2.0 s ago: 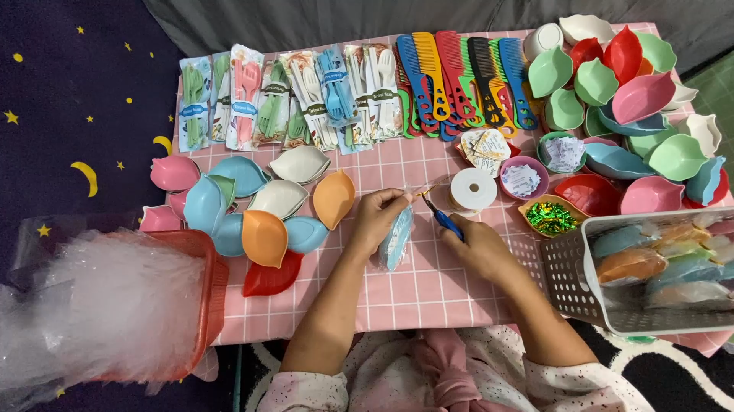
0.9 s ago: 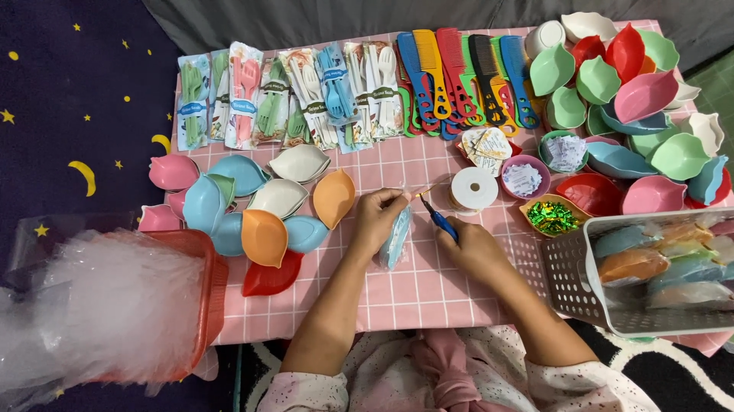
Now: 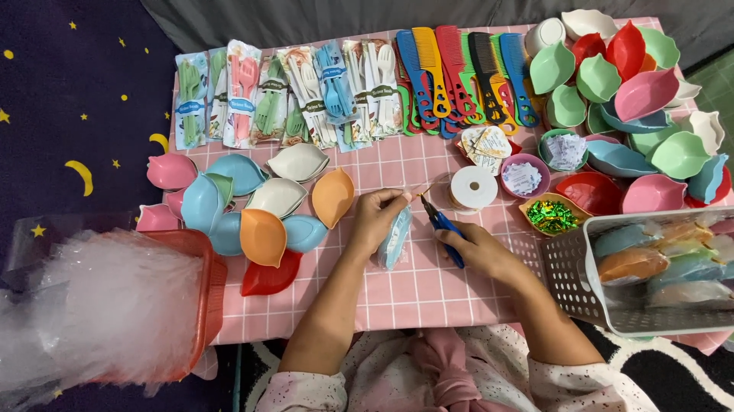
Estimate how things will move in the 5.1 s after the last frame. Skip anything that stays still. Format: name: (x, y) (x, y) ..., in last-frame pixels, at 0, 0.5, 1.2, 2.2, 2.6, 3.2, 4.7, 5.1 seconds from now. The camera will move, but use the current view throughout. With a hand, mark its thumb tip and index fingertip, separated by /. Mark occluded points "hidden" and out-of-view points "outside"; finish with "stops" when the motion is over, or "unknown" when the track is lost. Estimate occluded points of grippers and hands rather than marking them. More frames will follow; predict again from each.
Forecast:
blue leaf dish in clear bag: (396, 237) (395, 236) (395, 236) (396, 239) (390, 228) (400, 224) (420, 224) (421, 230)
blue-handled wire cutters: (444, 227) (443, 226) (443, 224) (447, 216) (455, 220) (456, 177) (466, 176) (466, 176)
left hand: (409, 195)/(413, 198) (410, 196)/(414, 199) (410, 195)/(414, 198) (413, 198)/(417, 199) (400, 184)/(404, 183) (404, 187)/(407, 188) (405, 193)/(408, 193) (406, 196)/(407, 187)
right hand: (437, 236)/(443, 252) (435, 235)/(438, 250) (440, 236)/(446, 248) (441, 231)/(445, 237) (448, 239)/(457, 217) (443, 192)/(479, 164) (410, 191)/(410, 192) (417, 192)/(414, 192)

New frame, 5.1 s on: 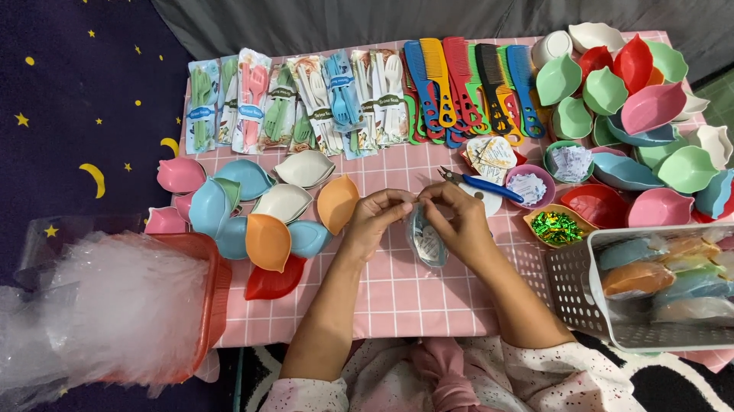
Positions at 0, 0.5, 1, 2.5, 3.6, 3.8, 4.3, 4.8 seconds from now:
blue leaf dish in clear bag: (427, 238) (426, 238) (421, 238) (411, 234) (417, 232) (416, 231) (413, 229) (424, 219)
right hand: (424, 201)/(421, 201) (421, 200)/(418, 198) (416, 208)/(417, 203) (424, 197)/(421, 203) (420, 198)/(419, 194) (422, 196)/(422, 197) (424, 194)/(425, 197) (400, 211)/(411, 204)

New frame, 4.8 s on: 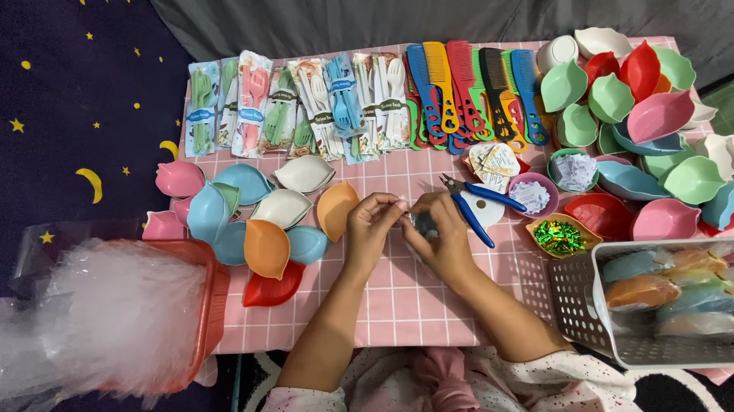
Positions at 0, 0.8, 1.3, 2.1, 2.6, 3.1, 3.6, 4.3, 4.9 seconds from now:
blue leaf dish in clear bag: (424, 228) (424, 224) (407, 240) (409, 236) (413, 243) (411, 208) (413, 206) (418, 219) (412, 224)
left hand: (403, 203)/(402, 202) (406, 204)/(407, 204) (402, 201)/(409, 199) (411, 212)/(415, 205) (422, 218)/(420, 211) (413, 216)/(412, 211) (408, 216)/(404, 208) (404, 200)/(396, 206) (397, 202)/(393, 213)
right hand: (401, 220)/(412, 213) (409, 213)/(415, 211) (419, 209)/(419, 210) (412, 214)/(421, 181) (421, 200)/(420, 200) (420, 219)/(417, 214) (420, 217)/(417, 211) (399, 219)/(412, 206) (398, 212)/(405, 209)

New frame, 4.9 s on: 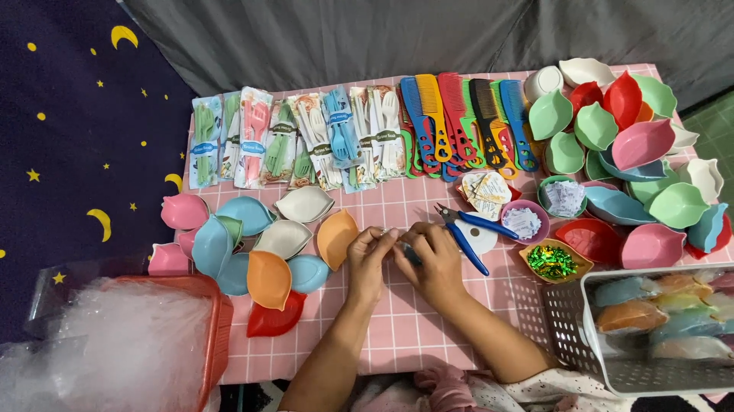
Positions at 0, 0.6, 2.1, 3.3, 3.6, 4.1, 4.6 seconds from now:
left hand: (395, 231)/(391, 242) (396, 229)/(403, 222) (405, 233)/(405, 227) (405, 240)/(398, 226) (407, 238)/(401, 221) (409, 241)/(408, 232) (409, 236)/(404, 230)
right hand: (396, 243)/(403, 240) (400, 239)/(407, 237) (411, 237)/(405, 229) (412, 241)/(410, 236) (413, 242)/(409, 236) (414, 243)/(418, 239) (414, 237)/(411, 235)

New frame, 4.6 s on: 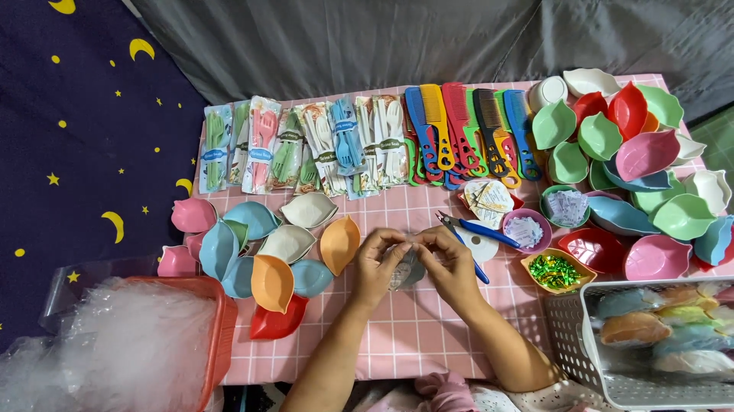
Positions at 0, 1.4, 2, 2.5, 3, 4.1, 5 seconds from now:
blue leaf dish in clear bag: (406, 268) (412, 267) (409, 265) (405, 263) (391, 253) (427, 251) (426, 272)
left hand: (408, 243)/(403, 237) (412, 245)/(410, 238) (418, 247)/(413, 245) (402, 242)/(406, 241) (379, 228)/(378, 243) (401, 295)/(393, 254) (419, 309)/(407, 266)
right hand: (413, 244)/(410, 243) (413, 232)/(407, 235) (414, 236)/(409, 237) (413, 236)/(408, 225) (383, 270)/(397, 234) (452, 270)/(458, 238) (463, 275)/(471, 254)

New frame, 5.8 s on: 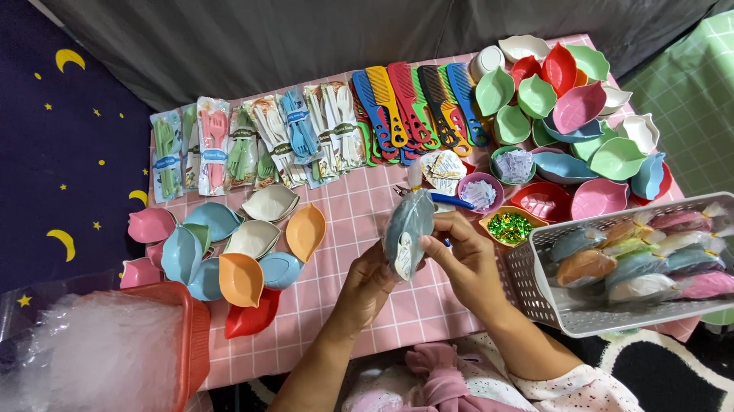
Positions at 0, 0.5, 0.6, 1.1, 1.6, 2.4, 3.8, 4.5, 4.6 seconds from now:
blue leaf dish in clear bag: (408, 232) (453, 269) (460, 262) (596, 289) (582, 293) hidden (589, 289) stops
left hand: (393, 262)/(406, 224) (411, 271)/(430, 262) (417, 264)/(430, 262) (394, 265)/(408, 243) (360, 265)/(370, 248) (355, 273)/(366, 256) (135, 376)/(145, 383) (130, 403)/outside (124, 400)/(145, 403)
right hand: (418, 241)/(415, 230) (496, 274)/(483, 253) (500, 273)/(485, 249) (640, 310)/(612, 285) (600, 296)/(586, 278) (567, 292)/(562, 302) (401, 274)/(403, 268) (321, 261)/(309, 244) (318, 259)/(313, 247)

